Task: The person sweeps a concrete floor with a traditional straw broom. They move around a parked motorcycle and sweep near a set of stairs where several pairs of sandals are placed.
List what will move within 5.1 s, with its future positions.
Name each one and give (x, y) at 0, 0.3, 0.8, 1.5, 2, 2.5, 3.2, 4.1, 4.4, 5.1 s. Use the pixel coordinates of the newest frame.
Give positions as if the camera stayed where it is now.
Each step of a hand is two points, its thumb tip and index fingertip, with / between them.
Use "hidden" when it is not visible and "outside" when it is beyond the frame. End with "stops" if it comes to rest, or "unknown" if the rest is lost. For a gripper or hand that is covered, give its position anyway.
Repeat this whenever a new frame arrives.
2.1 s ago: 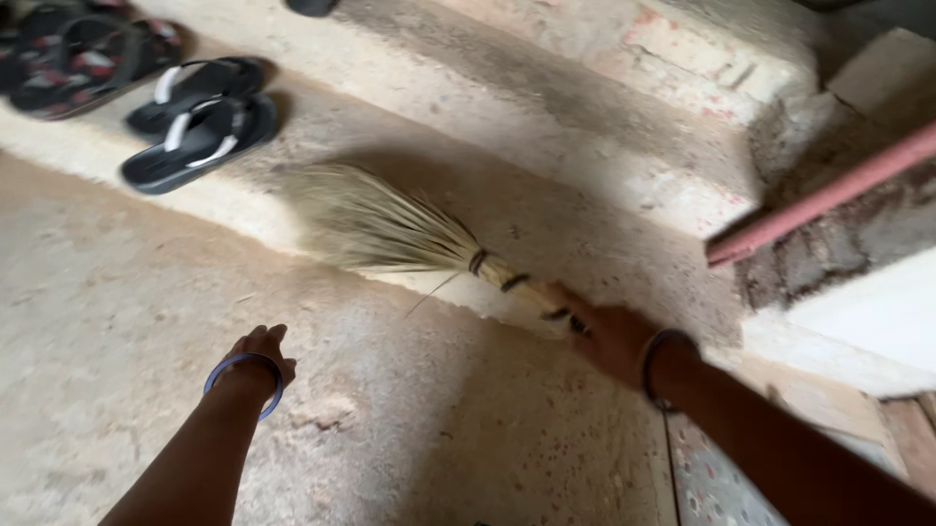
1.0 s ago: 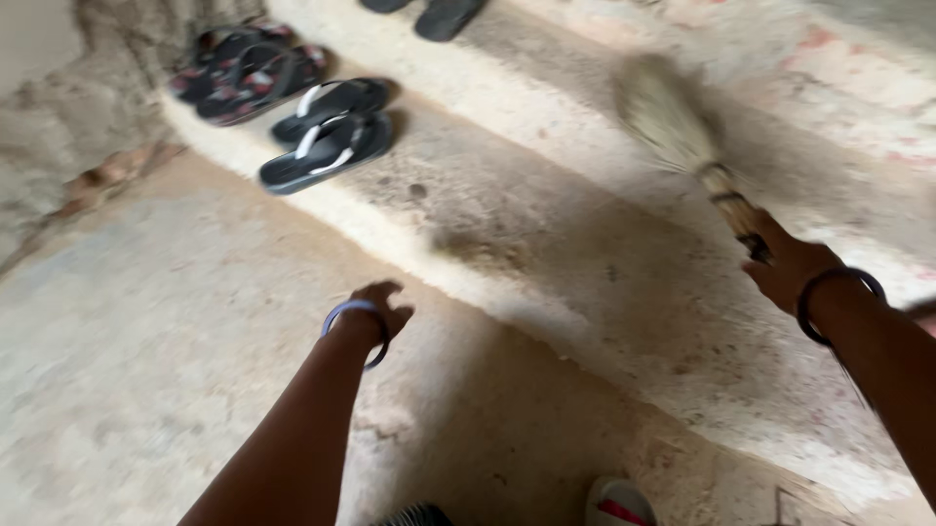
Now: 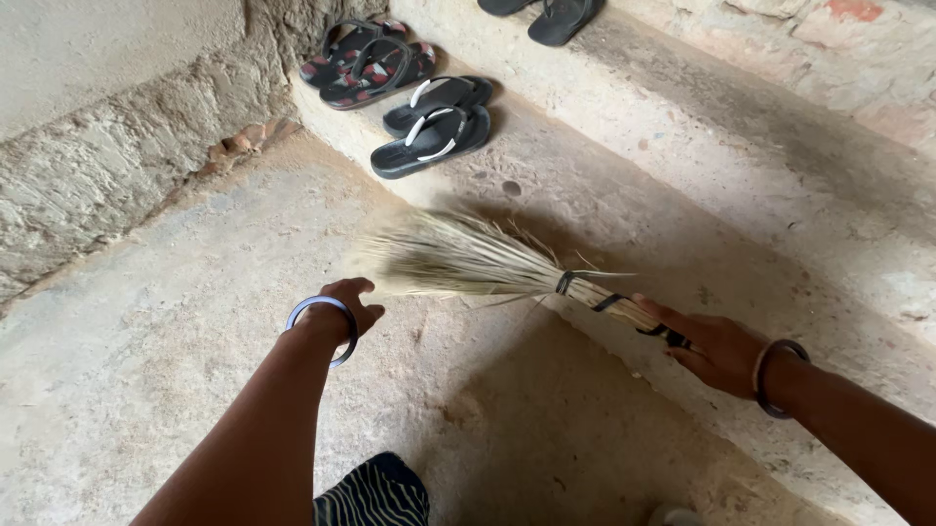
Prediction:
straw broom: (566, 283) (546, 327) (501, 342) (502, 298) (450, 294) (406, 278) (359, 241) (431, 173) (574, 73) (616, 130)
left hand: (382, 308)/(370, 286) (362, 308)/(352, 284) (337, 315)/(324, 291) (333, 308)/(320, 280) (315, 295)/(304, 266) (243, 334)/(228, 305) (222, 350)/(206, 325) (308, 278)/(289, 251) (334, 247)/(315, 213) (443, 144)/(449, 123)
right hand: (669, 355)/(650, 296) (632, 400)/(612, 344) (620, 396)/(601, 351) (564, 357)/(551, 316) (513, 351)/(502, 307) (476, 329)/(466, 290) (426, 307)/(421, 266) (550, 226)/(519, 170) (671, 151)/(661, 91) (669, 188)/(661, 143)

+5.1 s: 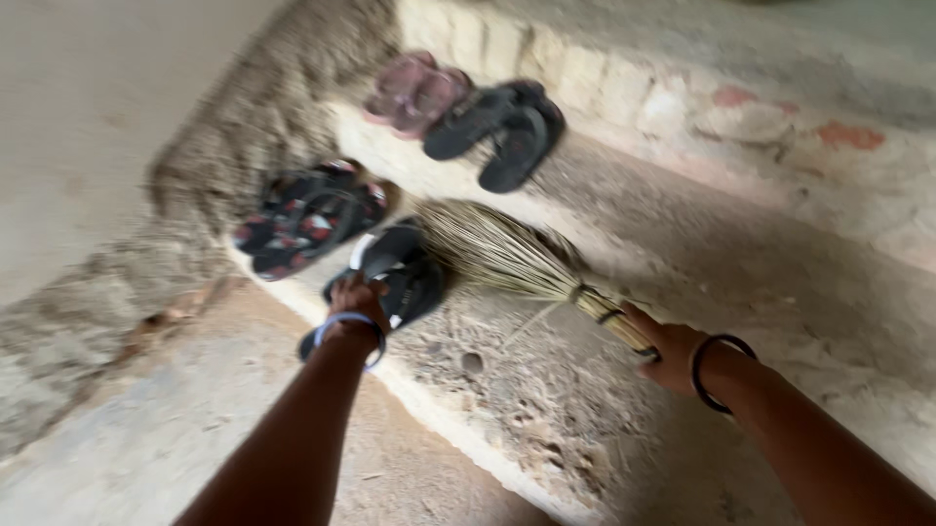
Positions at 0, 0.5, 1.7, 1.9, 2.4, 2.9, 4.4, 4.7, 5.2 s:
straw broom: (578, 294) (567, 302) (512, 330) (436, 411) (348, 440) (249, 448) (239, 461) (237, 436) (249, 446)
pair of black flip-flops with white straps: (383, 283) (385, 298) (241, 315) (314, 283) (384, 293) stops
left hand: (381, 320)/(388, 291) (386, 299)/(400, 288) (215, 277)/(217, 267) (307, 254)/(307, 245) (309, 300)/(314, 288) (278, 458)/(270, 475) (340, 471)/(295, 506) outside outside
right hand: (649, 368)/(632, 305) (604, 352)/(588, 299) (559, 383)/(529, 328) (512, 427)/(444, 387) (404, 463)/(364, 405) (279, 493)/(281, 460) (261, 490)/(276, 499) (256, 484)/(265, 496) (233, 511)/(244, 517)

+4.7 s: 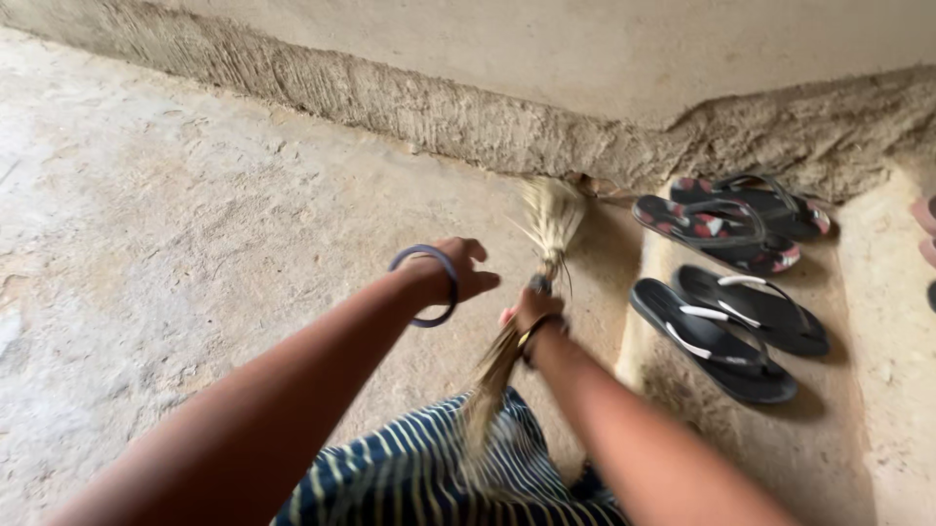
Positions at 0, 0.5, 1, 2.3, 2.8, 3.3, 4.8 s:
straw broom: (548, 266) (541, 279) (530, 299) (348, 258) (382, 313) (269, 361) (387, 298)
left hand: (495, 283)/(476, 259) (327, 279)/(320, 267) (237, 310)/(235, 308) (176, 307)/(175, 297) (151, 311)/(139, 294) (138, 326)/(130, 313) (369, 311)/(370, 300)
right hand: (524, 293)/(518, 303) (501, 291)/(498, 299) (490, 298)/(487, 306) (382, 300)/(393, 310) (435, 305)/(451, 304) (334, 348)/(345, 343) (371, 249)/(369, 243)

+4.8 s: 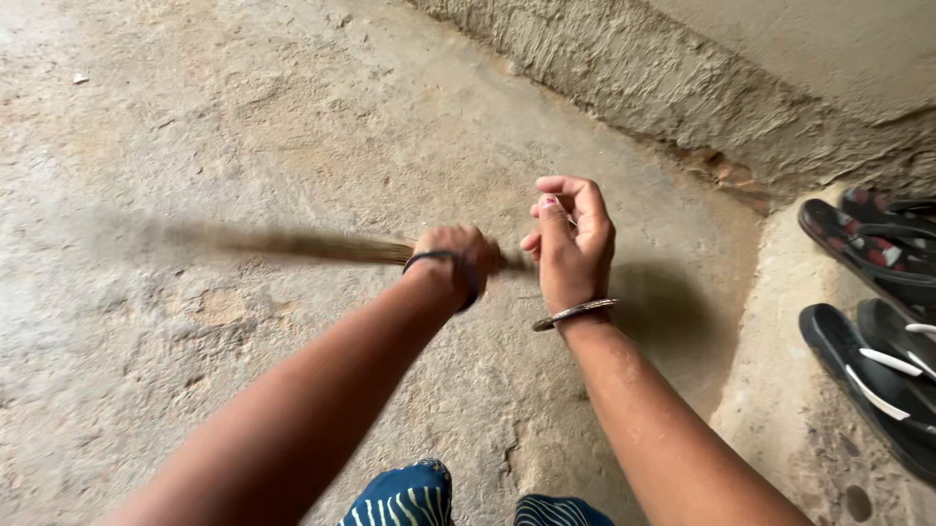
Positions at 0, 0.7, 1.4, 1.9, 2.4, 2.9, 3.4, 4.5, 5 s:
straw broom: (505, 260) (485, 193) (467, 227) (556, 234) (418, 312) (369, 314) (506, 279) (576, 204) (481, 169)
left hand: (480, 272)/(478, 258) (459, 245)/(458, 242) (328, 250)/(331, 248) (276, 257)/(282, 248) (181, 260)/(181, 235) (177, 274)/(168, 245) (213, 295)/(206, 270) (289, 329)/(284, 261) (287, 329)/(300, 268)
right hand: (548, 199)/(543, 189) (494, 249)/(476, 273) (463, 262)/(465, 275) (511, 261)/(513, 266) (513, 310)/(489, 278) (468, 304)/(457, 275) (528, 343)/(537, 341) (536, 207)/(538, 216) (433, 161)/(432, 172)

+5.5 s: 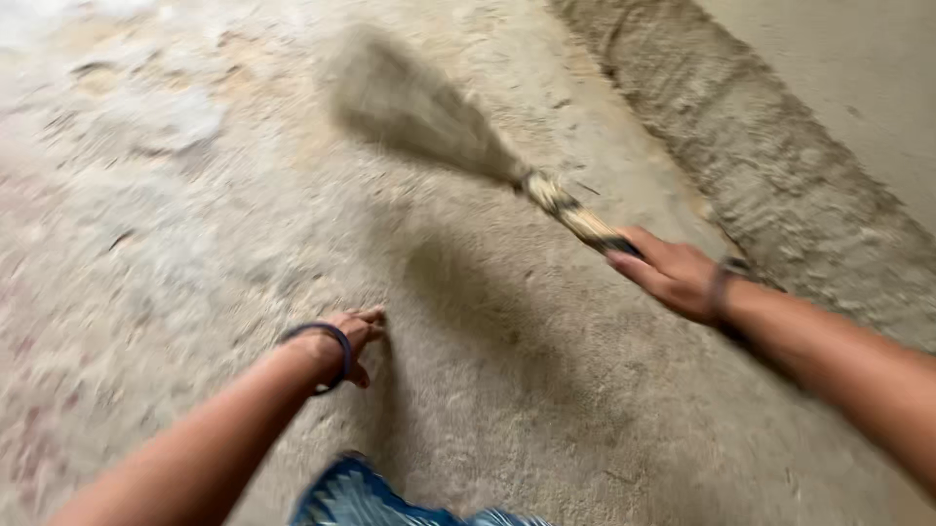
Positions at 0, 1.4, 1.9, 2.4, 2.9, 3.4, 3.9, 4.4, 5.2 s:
straw broom: (532, 183) outside (424, 199) (383, 393) outside (207, 240) (302, 270) (270, 326) (424, 331)
left hand: (359, 383)/(386, 325) outside outside outside (16, 490)/outside outside outside (39, 497)/outside (69, 481)/outside
right hand: (618, 262)/(612, 249) (452, 484)/(459, 448) (465, 306)/(471, 292) (527, 374)/(515, 353) (412, 484)/(382, 465) (341, 344)/(360, 331) (399, 322)/(412, 321) (417, 352)/(425, 339) (332, 372)/(326, 395)

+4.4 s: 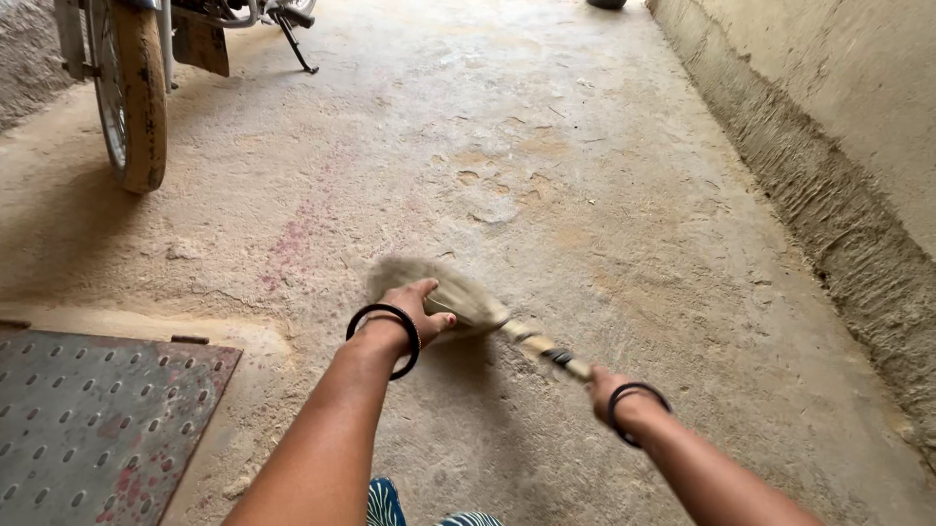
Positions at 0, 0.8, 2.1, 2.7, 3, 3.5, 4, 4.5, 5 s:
straw broom: (512, 330) (606, 369) (801, 401) (810, 390) (805, 388) (782, 395) (657, 401) (577, 354) (624, 288)
left hand: (453, 323)/(431, 286) (458, 325)/(437, 292) (494, 334)/(474, 298) (604, 351)/(582, 307) (641, 363)/(621, 319) (693, 358)/(691, 302) (589, 359)/(593, 325) (533, 362)/(538, 327) (486, 398)/(492, 370)
right hand: (590, 389)/(595, 388) (542, 365)/(532, 377) (722, 340)/(724, 340) (764, 385)/(760, 389) (784, 395)/(768, 397) (745, 386)/(733, 400) (741, 438)/(729, 419) (684, 382)/(669, 372) (687, 338)/(677, 329)

